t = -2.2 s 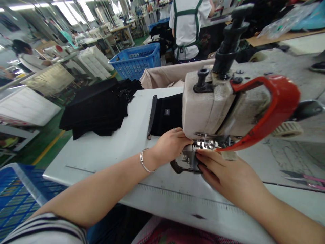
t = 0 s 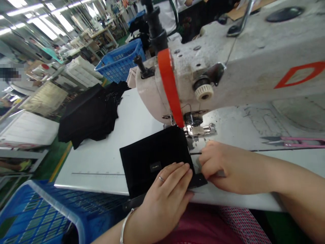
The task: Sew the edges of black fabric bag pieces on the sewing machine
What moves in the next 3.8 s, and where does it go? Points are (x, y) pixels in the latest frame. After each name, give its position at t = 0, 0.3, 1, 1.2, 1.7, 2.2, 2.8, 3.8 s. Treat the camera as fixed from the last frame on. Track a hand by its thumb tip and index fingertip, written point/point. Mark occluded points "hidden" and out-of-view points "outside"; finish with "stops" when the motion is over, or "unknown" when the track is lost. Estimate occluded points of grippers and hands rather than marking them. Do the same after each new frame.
black fabric bag piece with zipper: (155, 166) (155, 166) (153, 136) (152, 129) (150, 116) (151, 125) (150, 121) (140, 124)
left hand: (193, 197)/(196, 174) (196, 196)/(198, 175) (182, 158)/(186, 148) (181, 149)/(185, 140) (176, 140)/(179, 136) (180, 141)/(184, 140) (179, 134)/(183, 134) (176, 134)/(181, 134)
right hand: (210, 176)/(220, 187) (210, 171)/(209, 181) (199, 153)/(185, 148) (197, 148)/(185, 139) (199, 136)/(201, 136) (193, 145)/(188, 144) (194, 141)/(188, 137) (192, 141)/(186, 140)

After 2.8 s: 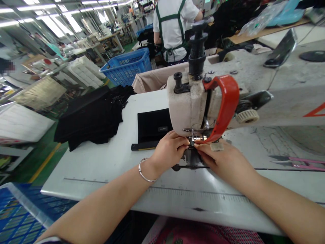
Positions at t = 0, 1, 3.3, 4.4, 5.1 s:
black fabric bag piece with zipper: (158, 129) (149, 131) hidden (88, 113) (88, 113)
black fabric bag piece with zipper: hidden hidden hidden (143, 162) (155, 199)
left hand: (187, 144)/(191, 145) (182, 144)/(188, 144) (102, 176)/(104, 164) (164, 190)/(166, 163) (158, 178)/(163, 164)

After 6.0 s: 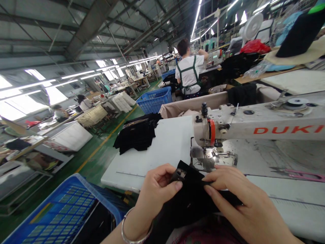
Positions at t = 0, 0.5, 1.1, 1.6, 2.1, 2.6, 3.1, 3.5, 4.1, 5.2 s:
black fabric bag piece with zipper: (187, 200) (188, 202) (185, 199) (185, 200) (158, 202) (188, 169) (184, 167) (183, 166) (184, 165) (187, 162)
left hand: (183, 183)/(180, 180) (184, 183)/(180, 177) (181, 184)/(180, 181) (182, 185)/(181, 179) (178, 169)/(181, 169) unknown
right hand: (210, 189)/(213, 195) (213, 191)/(214, 196) (200, 186)/(197, 183) (200, 187)/(198, 187) (193, 198)/(177, 192) (212, 164)/(204, 164) (212, 167)/(203, 164) (211, 167)/(204, 166) (211, 167)/(205, 165) (220, 192)/(221, 186)

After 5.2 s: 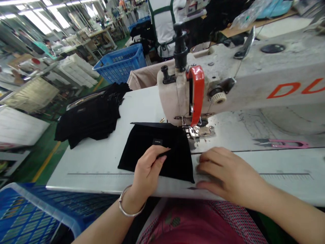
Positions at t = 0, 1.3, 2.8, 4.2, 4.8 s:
black fabric bag piece with zipper: (158, 150) (158, 150) (157, 145) (157, 138) (154, 130)
left hand: (164, 156)/(172, 151) (164, 157)/(170, 153) (186, 170)/(194, 157) (184, 168)/(191, 166) (182, 155)/(188, 153)
right hand: (199, 178)/(200, 170) (195, 182)/(189, 182) (199, 179)/(194, 180) (199, 171)/(192, 170) (195, 163)/(190, 158)

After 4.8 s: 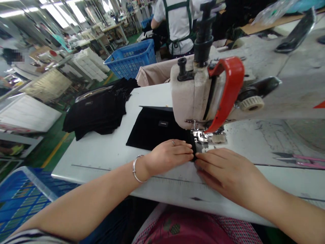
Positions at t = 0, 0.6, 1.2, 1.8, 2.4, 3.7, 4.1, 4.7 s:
black fabric bag piece with zipper: (160, 130) (158, 117) (156, 115) (147, 133) (146, 153) (176, 195) (180, 186) (167, 173)
left hand: (187, 161)/(194, 158) (186, 138)/(191, 136) (183, 133)/(190, 132) (185, 139)/(188, 138) (176, 141)/(189, 138) (190, 151)/(191, 151) (162, 156)/(152, 135) (139, 153)/(141, 133)
right hand: (202, 171)/(196, 165) (198, 159)/(194, 144) (198, 158)/(193, 147) (200, 159)/(194, 151) (209, 148)/(207, 144) (196, 169)/(191, 160) (202, 166)/(198, 158) unknown

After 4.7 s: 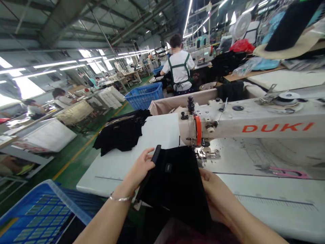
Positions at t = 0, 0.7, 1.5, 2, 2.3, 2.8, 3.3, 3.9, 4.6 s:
black fabric bag piece with zipper: (175, 183) (177, 184) (177, 184) (177, 184) (175, 173) (176, 156) (174, 144) (172, 135) (169, 138)
left hand: (154, 164)/(155, 149) (196, 236)/(206, 230) (197, 239)/(204, 234) (198, 240)/(205, 242) (196, 222)/(203, 225) (196, 195)/(201, 193) (193, 171)/(196, 171) (190, 152)/(193, 153) (190, 153)/(193, 153)

